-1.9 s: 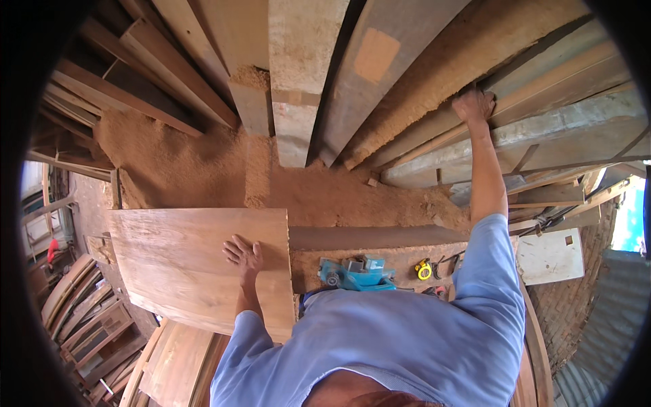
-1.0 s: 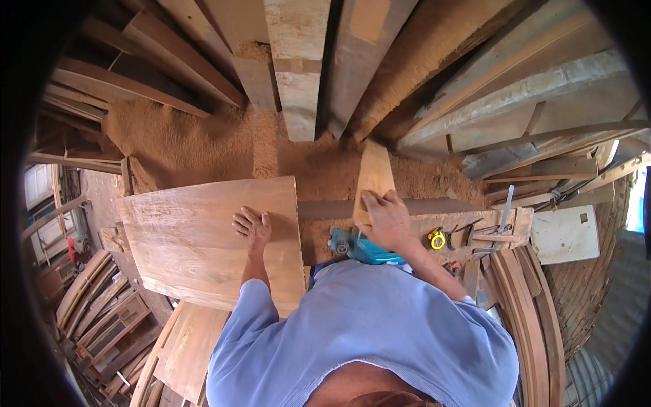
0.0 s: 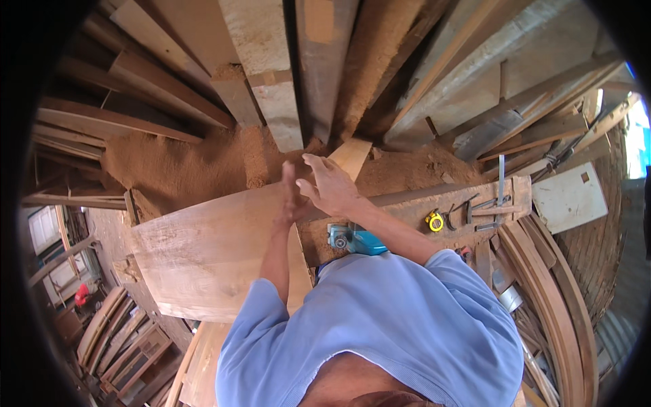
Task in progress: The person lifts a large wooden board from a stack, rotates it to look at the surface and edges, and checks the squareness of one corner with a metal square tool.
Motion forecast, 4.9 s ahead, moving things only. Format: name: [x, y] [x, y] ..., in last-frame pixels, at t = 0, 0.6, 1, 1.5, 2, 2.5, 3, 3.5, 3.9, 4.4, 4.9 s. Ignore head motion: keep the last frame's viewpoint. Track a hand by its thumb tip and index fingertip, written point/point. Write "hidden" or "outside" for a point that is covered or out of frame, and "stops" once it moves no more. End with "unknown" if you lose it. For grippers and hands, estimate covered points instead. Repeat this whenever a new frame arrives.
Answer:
short narrow wooden plank: [345, 166] [363, 152] [356, 134] [380, 146] [435, 34] [418, 46] stops
left hand: [304, 190]/[292, 170] [371, 163]/[363, 144] [369, 150]/[360, 118] [392, 155]/[379, 120] [430, 35]/outside [285, 227]/[257, 220] [292, 229]/[261, 225] [287, 225]/[258, 222] [291, 218]/[273, 211] [293, 239]/[270, 229] [259, 301]/[264, 312]
right hand: [302, 184]/[311, 155] [409, 170]/[419, 159] [374, 169]/[392, 141] [383, 175]/[389, 152] [447, 57]/[465, 41] [409, 63]/[425, 40] [486, 39]/[493, 33] [508, 71]/[531, 67] [386, 172]/[390, 163] [357, 195]/[362, 184] [318, 220]/[322, 206]

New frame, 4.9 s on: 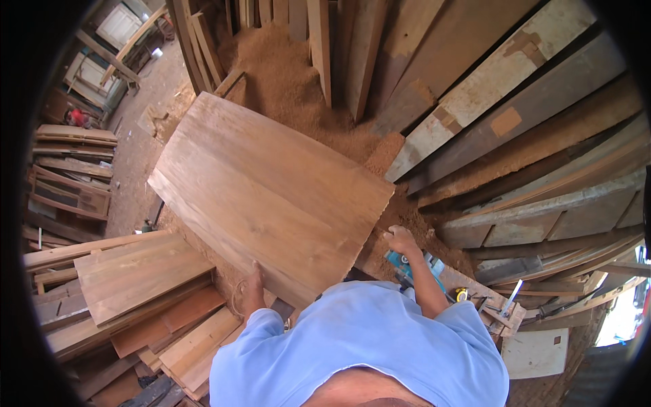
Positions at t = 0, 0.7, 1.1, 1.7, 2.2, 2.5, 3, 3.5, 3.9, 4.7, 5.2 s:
large wide wooden board: [264, 195] [268, 195] [257, 194] [256, 197] [231, 221] [226, 229] [247, 213] [271, 212] [303, 169] [303, 145] [303, 127]
left hand: [256, 260]/[243, 273] [252, 263]/[252, 272] [255, 265]/[247, 275] [264, 275]/[267, 279] [207, 295]/[206, 285] [171, 282]/[176, 255] [174, 240]/[206, 197] [191, 194]/[230, 178] [250, 109]/[279, 110] [310, 89]/[318, 96] [340, 91]/[311, 62]
right hand: [385, 234]/[390, 228] [387, 219]/[398, 205] [385, 204]/[390, 182] [387, 195]/[397, 178] [360, 229]/[377, 221] [342, 228]/[349, 223] [299, 211]/[298, 195] [345, 208]/[338, 205] [382, 241]/[384, 240] [416, 200]/[408, 178] [465, 172]/[453, 125]

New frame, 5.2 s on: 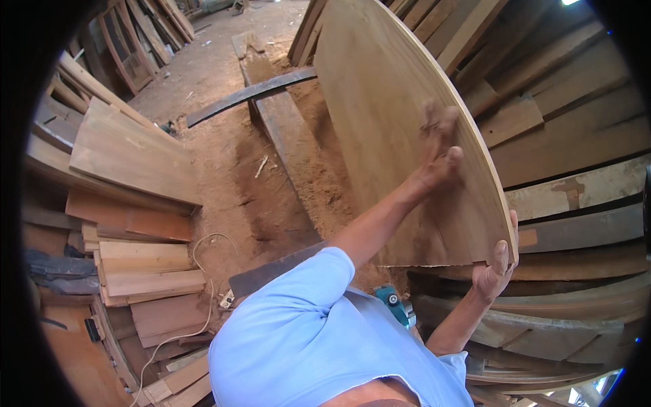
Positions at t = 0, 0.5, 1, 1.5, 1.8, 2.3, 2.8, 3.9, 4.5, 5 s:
large wide wooden board: [402, 148] [407, 142] [395, 132] [396, 130] [398, 129] [400, 132] [392, 144] [369, 163] [278, 177] [284, 178]
left hand: [456, 145]/[450, 112] [372, 202]/[366, 206] [452, 151]/[436, 115] [428, 184]/[414, 151] [410, 200]/[394, 175] [396, 214]/[380, 196] [401, 218]/[388, 194] [394, 217]/[393, 172] [238, 257]/[241, 242] [253, 265]/[256, 272]
right hand: [507, 242]/[508, 212] [506, 247]/[510, 218] [510, 243]/[513, 217] [512, 241]/[514, 218] [513, 243]/[515, 220] [508, 242]/[510, 225] [472, 238]/[481, 212] [397, 242]/[404, 233] [309, 292]/[312, 257] [306, 296]/[309, 267]

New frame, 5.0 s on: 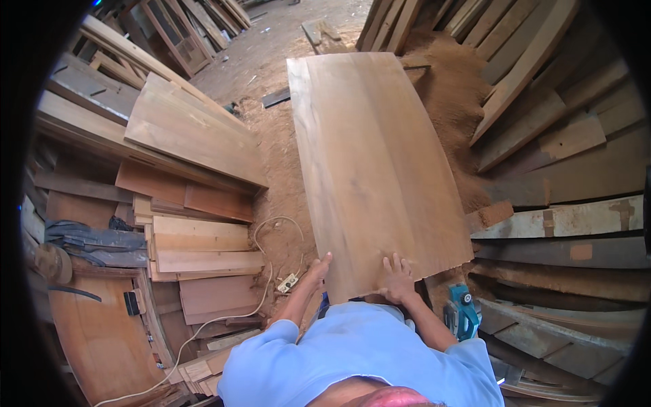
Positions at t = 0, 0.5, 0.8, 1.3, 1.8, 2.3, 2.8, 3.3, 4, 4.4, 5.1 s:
large wide wooden board: [371, 168] [372, 165] [373, 168] [370, 168] [372, 171] [387, 176] [398, 186] [432, 178] [446, 152] [450, 165] [430, 182]
left hand: [329, 253]/[329, 259] [331, 255]/[329, 259] [332, 265]/[322, 275] [323, 234]/[312, 230] [318, 223]/[315, 230] [327, 228]/[331, 235] [330, 238]/[328, 244] [344, 218]/[349, 226] [399, 193]/[400, 193] [449, 169]/[428, 124] [400, 170]/[404, 158]
right hand: [383, 288]/[389, 259] [394, 261]/[402, 252] [404, 260]/[409, 251] [425, 255]/[432, 251] [465, 259]/[464, 265] [486, 244]/[480, 245] [490, 257]/[483, 255] [512, 275]/[506, 270] [534, 280]/[531, 262] [484, 310]/[495, 248] [451, 321]/[486, 250]

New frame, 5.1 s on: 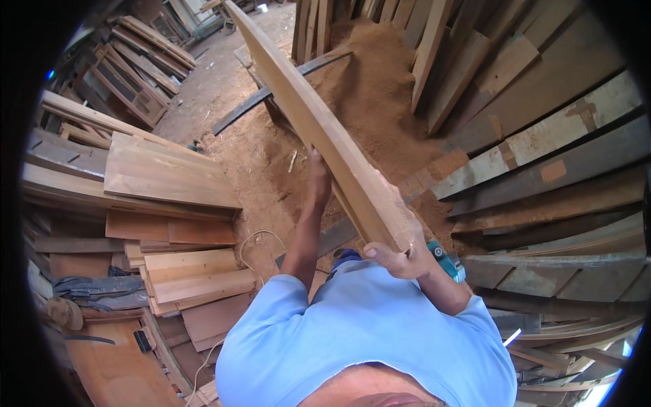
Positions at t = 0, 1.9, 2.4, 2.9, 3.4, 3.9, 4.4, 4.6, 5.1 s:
large wide wooden board: [325, 142] [307, 140] [294, 154] [277, 150] [274, 174] [274, 191] [271, 199] [279, 190] [272, 189]
left hand: [314, 146]/[322, 136] [346, 142]/[351, 118] [290, 166]/[301, 138] [275, 182]/[285, 147] [263, 191]/[263, 168] [224, 186]/[199, 168] [234, 179]/[206, 159] [242, 175]/[212, 153] [234, 193]/[206, 165]
right hand: [364, 256]/[374, 175] [385, 231]/[386, 221] [354, 249]/[356, 221] [344, 255]/[347, 216] [348, 274]/[343, 225] [321, 225]/[314, 199] [365, 239]/[364, 246] [363, 241]/[365, 248] [362, 238]/[360, 246]

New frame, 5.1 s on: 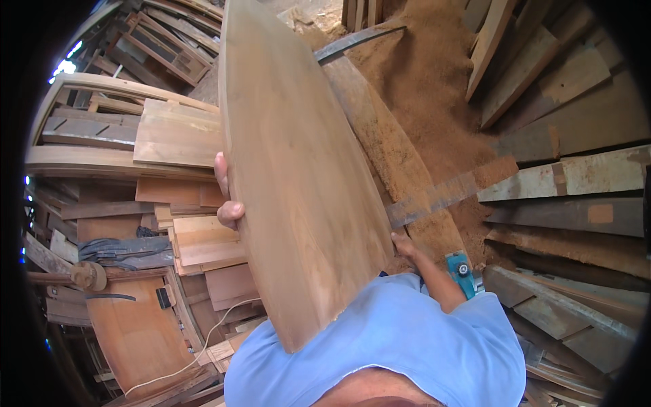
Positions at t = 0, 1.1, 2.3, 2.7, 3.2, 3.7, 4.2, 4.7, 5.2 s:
large wide wooden board: [300, 178] [317, 176] [340, 169] [360, 157] [361, 160] [369, 156] [388, 145] [404, 127] [370, 103]
left hand: [244, 206]/[216, 171] [285, 254]/[289, 257] [303, 253]/[307, 256] [316, 231]/[319, 238] [315, 229]/[314, 235] [317, 233]/[311, 238] [325, 213]/[326, 216] [339, 200]/[359, 201] [348, 188]/[375, 185]
right hand: [392, 231]/[389, 238] [428, 219]/[442, 223] [445, 198]/[451, 207] [462, 205]/[470, 211] [461, 207]/[469, 215] [466, 220]/[473, 229] [483, 226]/[485, 237] [556, 226]/[527, 190] [375, 225]/[357, 204]

